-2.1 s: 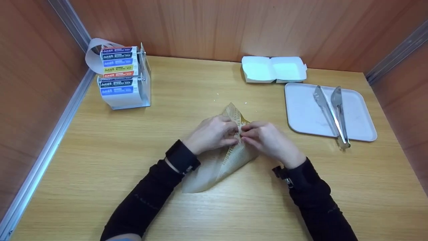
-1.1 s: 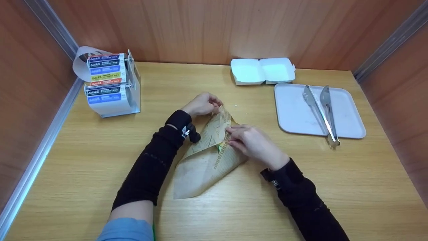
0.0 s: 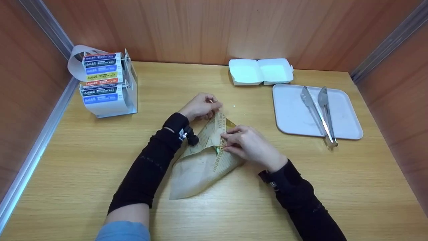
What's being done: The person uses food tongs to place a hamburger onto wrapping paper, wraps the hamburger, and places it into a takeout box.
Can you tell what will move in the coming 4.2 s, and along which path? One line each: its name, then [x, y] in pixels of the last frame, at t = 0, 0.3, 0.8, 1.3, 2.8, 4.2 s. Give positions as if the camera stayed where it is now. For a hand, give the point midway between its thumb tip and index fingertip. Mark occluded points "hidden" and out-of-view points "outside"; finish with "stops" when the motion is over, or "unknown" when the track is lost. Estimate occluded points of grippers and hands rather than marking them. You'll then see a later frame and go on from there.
hamburger in brown printed wrapping paper: [211, 150] [211, 150] [211, 150] [210, 151] [211, 151] [222, 140]
left hand: [216, 107] [214, 109] [207, 107] [183, 141] [177, 176] [213, 136]

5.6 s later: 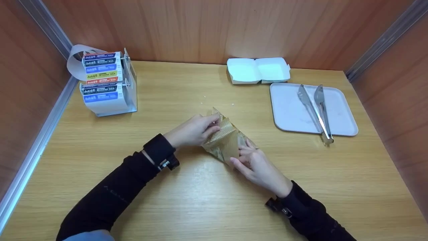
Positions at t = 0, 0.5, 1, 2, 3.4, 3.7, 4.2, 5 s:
left hand: [216, 130] [216, 131] [217, 130] [209, 130] [187, 144] [187, 144] [185, 144] [191, 137]
right hand: [231, 167] [234, 171] [228, 144] [226, 149] [226, 157] [227, 157] [226, 153] [228, 148]

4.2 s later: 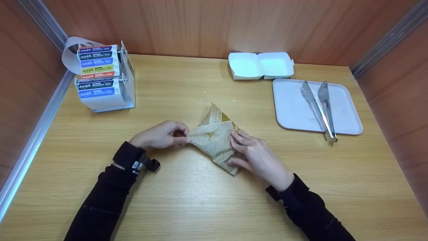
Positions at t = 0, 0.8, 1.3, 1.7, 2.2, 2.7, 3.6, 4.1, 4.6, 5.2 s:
left hand: [184, 142] [190, 135] [223, 135] [223, 138] [223, 138] [222, 137] [215, 133] [114, 79] [75, 96] [78, 95]
right hand: [227, 152] [229, 146] [229, 147] [236, 161] [240, 165] [232, 147] [224, 149] stops

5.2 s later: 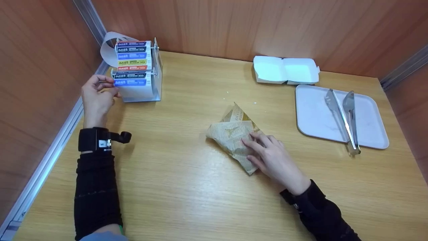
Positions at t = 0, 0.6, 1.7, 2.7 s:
blue label sticker: [132, 82] [132, 82] [133, 80] [154, 74]
left hand: [113, 84] [113, 84] [115, 79] [134, 68]

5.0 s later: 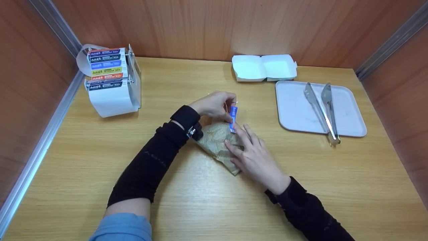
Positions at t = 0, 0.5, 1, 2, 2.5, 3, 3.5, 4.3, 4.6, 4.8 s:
hamburger in brown printed wrapping paper: [224, 141] [224, 141] [224, 141] [222, 141] [226, 140] [226, 140] [246, 144] [253, 143] [256, 143] [257, 144]
blue label sticker: [233, 118] [232, 123] [232, 125] [232, 125] [240, 130] [240, 130] [262, 133] hidden hidden hidden
white clamshell takeout box: [264, 68] [264, 68] [264, 68] [264, 68] [264, 68] [264, 68] [264, 68] [265, 68] [257, 71] [247, 73]
left hand: [229, 116] [228, 114] [228, 114] [226, 117] [219, 108] [215, 99] [230, 92] [232, 79] [222, 83] [217, 86]
right hand: [225, 152] [225, 152] [225, 152] [225, 152] [229, 151] [220, 152] [240, 155] unknown

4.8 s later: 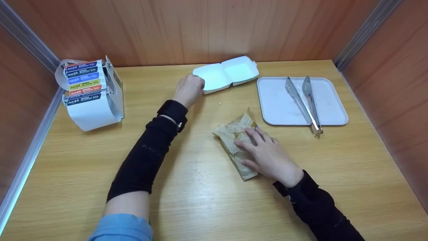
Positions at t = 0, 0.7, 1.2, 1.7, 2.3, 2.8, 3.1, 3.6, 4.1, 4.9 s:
hamburger in brown printed wrapping paper: [241, 142] [250, 142] [253, 141] [254, 141] [254, 144] [250, 148] [252, 145] [251, 116] [214, 116] [204, 120]
blue label sticker: hidden hidden hidden [266, 129] [266, 132] [260, 133] [264, 129] [263, 98] [217, 97] [206, 104]
white clamshell takeout box: [225, 74] [185, 93] [201, 101] [204, 104] [202, 105] [201, 106] [202, 105] [204, 106] [203, 100] [208, 100]
left hand: [198, 89] [204, 114] [214, 128] [187, 114] [181, 124] [183, 124] [184, 123] [187, 125] [181, 117] [185, 108]
right hand: [235, 152] [242, 149] [251, 151] [260, 131] [260, 137] [255, 139] [257, 134] [253, 105] [212, 103] [204, 110]

